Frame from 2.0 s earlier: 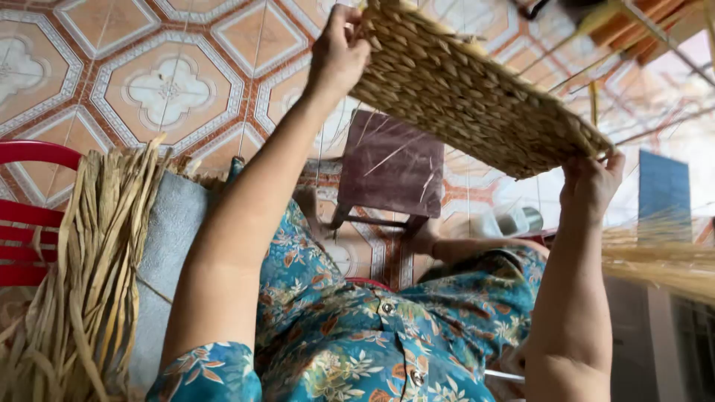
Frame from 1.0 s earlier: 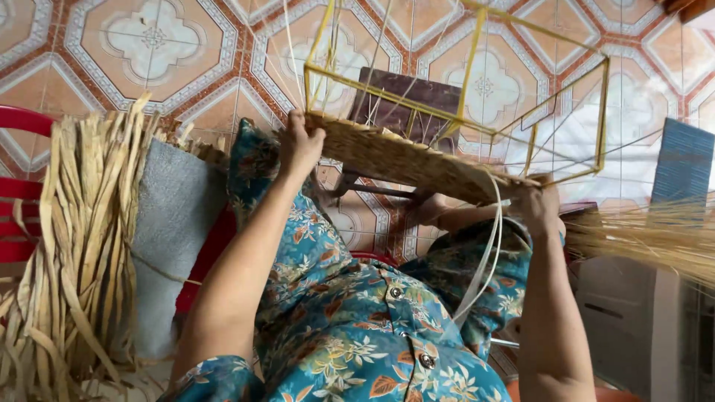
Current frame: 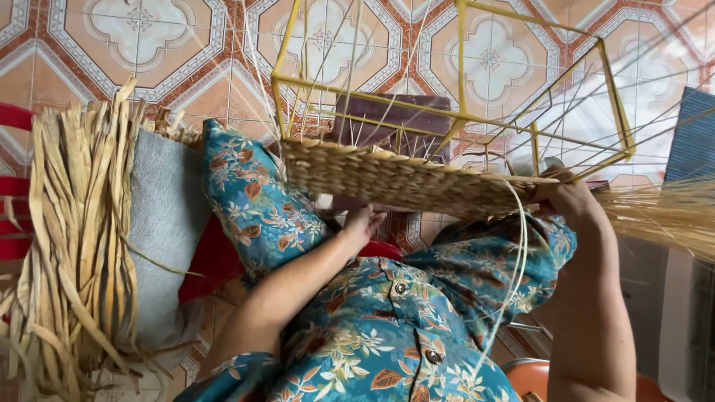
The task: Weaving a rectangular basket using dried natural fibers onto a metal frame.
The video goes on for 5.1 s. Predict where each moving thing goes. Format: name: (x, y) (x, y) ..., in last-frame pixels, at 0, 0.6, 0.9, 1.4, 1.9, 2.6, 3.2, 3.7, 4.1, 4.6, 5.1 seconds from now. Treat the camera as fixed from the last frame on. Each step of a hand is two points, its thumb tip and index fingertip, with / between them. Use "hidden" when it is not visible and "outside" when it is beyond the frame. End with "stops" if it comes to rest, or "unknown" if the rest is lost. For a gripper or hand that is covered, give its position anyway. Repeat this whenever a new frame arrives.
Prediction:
woven basket on yellow metal frame: (419, 156) (415, 157) (417, 155) (420, 154) (418, 157) (420, 159) (417, 165) (433, 162) (409, 163) (415, 167) (409, 163)
dark maroon stool: (389, 140) (435, 135) stops
dried fiber strand: hidden hidden hidden (526, 161) (531, 163) (543, 179) (523, 179) (508, 186) (537, 175) (536, 201) (590, 227)
left hand: (370, 204)/(373, 203) (289, 188)/(271, 171) (288, 153)/(281, 140) (280, 155)/(280, 147) (281, 154)/(276, 143) (513, 171)/(524, 144) (508, 148)/(507, 137) (512, 148)/(510, 140) (504, 149)/(499, 141) stops
right hand: (531, 192)/(531, 192) (533, 186)/(531, 183) (538, 182)/(537, 177) (550, 171)/(545, 165) (557, 173)/(552, 168) (585, 185)/(599, 179) (546, 205)/(564, 192) (530, 210)/(535, 198) (574, 212)/(569, 202) (566, 234)/(566, 211) (685, 295)/(678, 262)

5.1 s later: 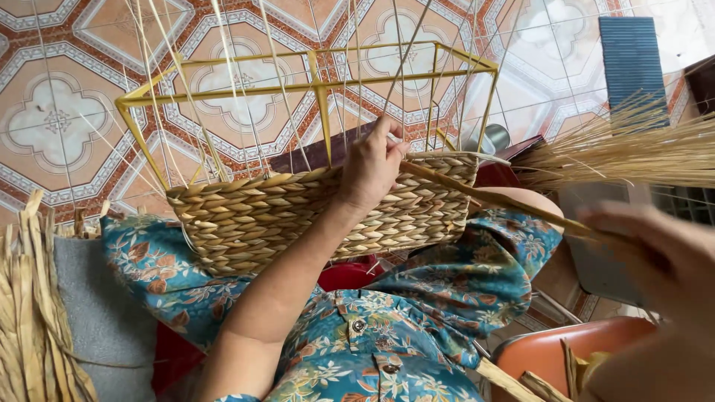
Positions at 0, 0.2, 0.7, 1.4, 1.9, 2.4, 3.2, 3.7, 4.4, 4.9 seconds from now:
woven basket on yellow metal frame: (322, 184) (325, 185) (335, 179) (360, 161) (364, 155) (334, 187) stops
dried fiber strand: (503, 201) (501, 223) (454, 183) (461, 167) (464, 163) (422, 187) (520, 230) (453, 189) (556, 257) (514, 131)
dried fiber strand: hidden hidden hidden hidden (2, 336) (191, 218) (463, 161) (563, 170) (573, 164) (580, 155)
left hand: (406, 142)/(401, 138) (408, 139)/(402, 134) (407, 139)/(396, 135) outside outside (174, 278)/(196, 269) (413, 166)/(412, 149) (418, 166)/(414, 161) (424, 151)/(416, 145) (426, 154)/(423, 153)
right hand: (601, 248)/(589, 215) (600, 235)/(600, 203) (487, 177)/(488, 179) (491, 168)/(489, 179) (493, 160)/(491, 178) (468, 194)/(456, 171) (635, 194)/(635, 190) (449, 167)/(451, 156) (443, 186)/(457, 168) (460, 177)/(452, 163)

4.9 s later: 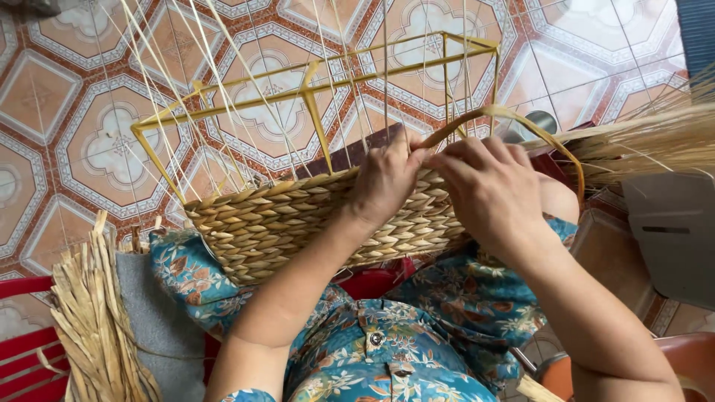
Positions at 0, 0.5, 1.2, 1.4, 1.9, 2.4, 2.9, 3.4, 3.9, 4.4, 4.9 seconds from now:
dried fiber strand: (508, 114) (537, 92) (486, 159) (512, 157) hidden hidden hidden (479, 164) (489, 171) (522, 140) (564, 114)
dried fiber strand: (592, 132) (596, 203) (496, 232) (500, 240) (483, 152) (567, 111) (538, 207) (503, 143) (506, 159) (521, 182) (583, 190)
left hand: (422, 148)/(419, 146) (425, 150)/(422, 146) (411, 123)/(417, 133) (384, 134)/(388, 127) (448, 159)/(448, 157) (437, 153)/(434, 146) (438, 151)/(440, 141) (453, 152)/(457, 145) (430, 152)/(429, 138) (459, 153)/(461, 149) (449, 156)/(451, 139)
right hand: (450, 169)/(441, 155) (539, 104)/(523, 110) (506, 160)/(508, 155) (508, 165)/(524, 143) (504, 156)/(497, 134) (499, 133)/(517, 100) (515, 129)/(496, 138) (493, 155)/(504, 124) (507, 176)/(514, 162) (535, 133)/(550, 123) (484, 117)/(480, 108)

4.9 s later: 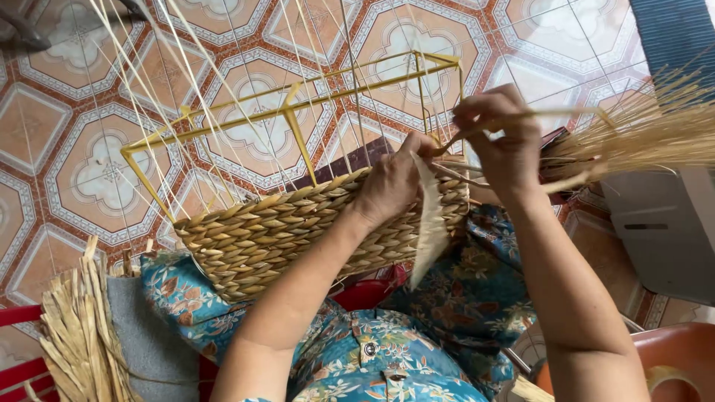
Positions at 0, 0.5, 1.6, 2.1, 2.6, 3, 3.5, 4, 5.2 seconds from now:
woven basket on yellow metal frame: (318, 201) (313, 205) (307, 204) (305, 210) (306, 209) (303, 202) (302, 206) (306, 204) (313, 197)
dried fiber strand: (531, 114) (498, 157) (497, 165) hidden hidden hidden hidden hidden (469, 123)
dried fiber strand: (559, 184) (564, 220) (490, 238) (456, 155) (481, 91) (510, 90) (438, 71) (439, 50) (435, 70)
left hand: (428, 161)/(429, 144) (415, 152)/(416, 147) (383, 130)/(384, 117) (448, 164)/(441, 142) (441, 155)/(432, 141) (432, 146)/(422, 145) (421, 134)/(416, 137) (438, 138)/(430, 147) (434, 141)/(440, 133)
right hand: (457, 122)/(451, 114) (498, 110)/(493, 116) (543, 147)/(538, 145) (469, 154)/(470, 141) (443, 139)/(449, 131) (452, 135)/(451, 148) (439, 137)/(428, 126) (448, 124)/(438, 116) (506, 91)/(497, 93)

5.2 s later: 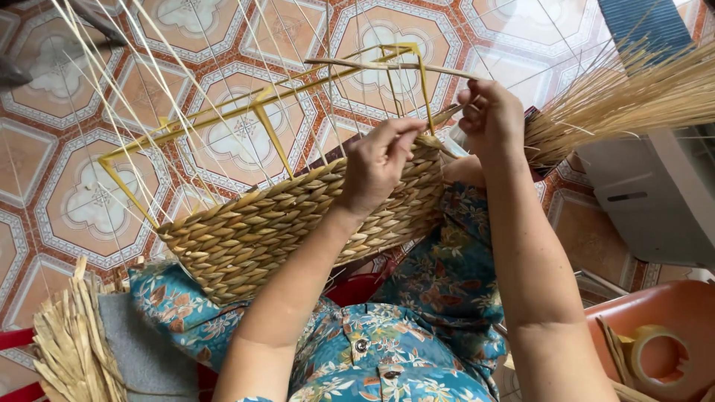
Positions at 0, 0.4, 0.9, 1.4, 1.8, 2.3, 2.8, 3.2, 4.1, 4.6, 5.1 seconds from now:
dried fiber strand: (447, 114) (458, 116) (479, 118) (459, 127) (441, 135) (519, 82) (485, 91) (457, 98) (348, 115) (368, 257) (377, 260)
dried fiber strand: (413, 67) (427, 69) (385, 84) (342, 100) (306, 113) (295, 82) (310, 174) (315, 175) (337, 184) (311, 122) (448, 49)
left hand: (413, 133)/(418, 124) (423, 133)/(431, 112) (433, 135)/(438, 108) (442, 140)/(444, 134) (433, 129)/(439, 120) (432, 128)/(434, 124) (410, 127)/(411, 122) (410, 118)/(410, 124) (344, 183)/(351, 190) (377, 211)/(385, 207) (424, 117)/(415, 122)
right hand: (481, 82)/(472, 84) (493, 80)/(485, 85) (555, 88)/(540, 90) (523, 122)/(510, 109) (449, 136)/(450, 131) (435, 128)/(439, 121) (428, 127)/(424, 118) (436, 130)/(427, 121) (440, 141)/(435, 114) (421, 123)/(419, 116) (440, 118)/(438, 117)

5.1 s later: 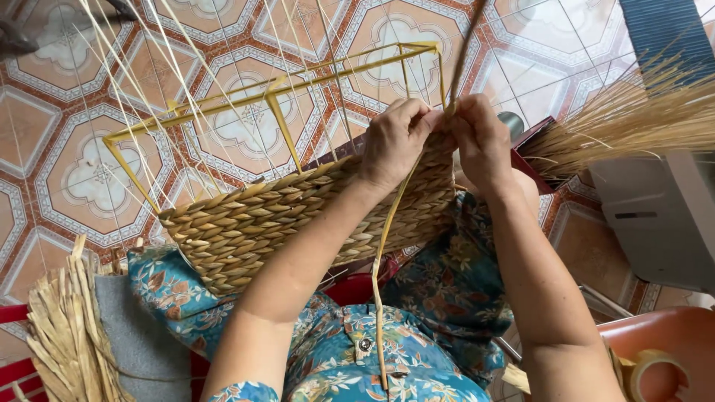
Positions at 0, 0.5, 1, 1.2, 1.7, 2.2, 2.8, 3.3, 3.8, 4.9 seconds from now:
dried fiber strand: (380, 257) (387, 257) (388, 267) (330, 200) (371, 55) (308, 69) (336, 73) (374, 95) (255, 140) hidden
dried fiber strand: (467, 45) (386, 109) (317, 163) (306, 165) (278, 170) (287, 218) (346, 193) (401, 169) (370, 193) hidden
left hand: (439, 114)/(429, 119) (432, 136)/(424, 110) (417, 201)/(407, 129) (383, 167)/(393, 163) (408, 111)/(414, 108) (400, 145)/(374, 89) (372, 130)/(375, 102) (381, 159)/(370, 154) (330, 178)/(323, 176) (94, 294)/(94, 285)
right hand: (454, 116)/(452, 115) (434, 124)/(431, 120) (437, 117)/(447, 104) (444, 129)/(438, 115) (427, 122)/(428, 115) (410, 131)/(404, 125) (423, 123)/(424, 121) (487, 122)/(482, 127) (455, 117)/(453, 96) unknown

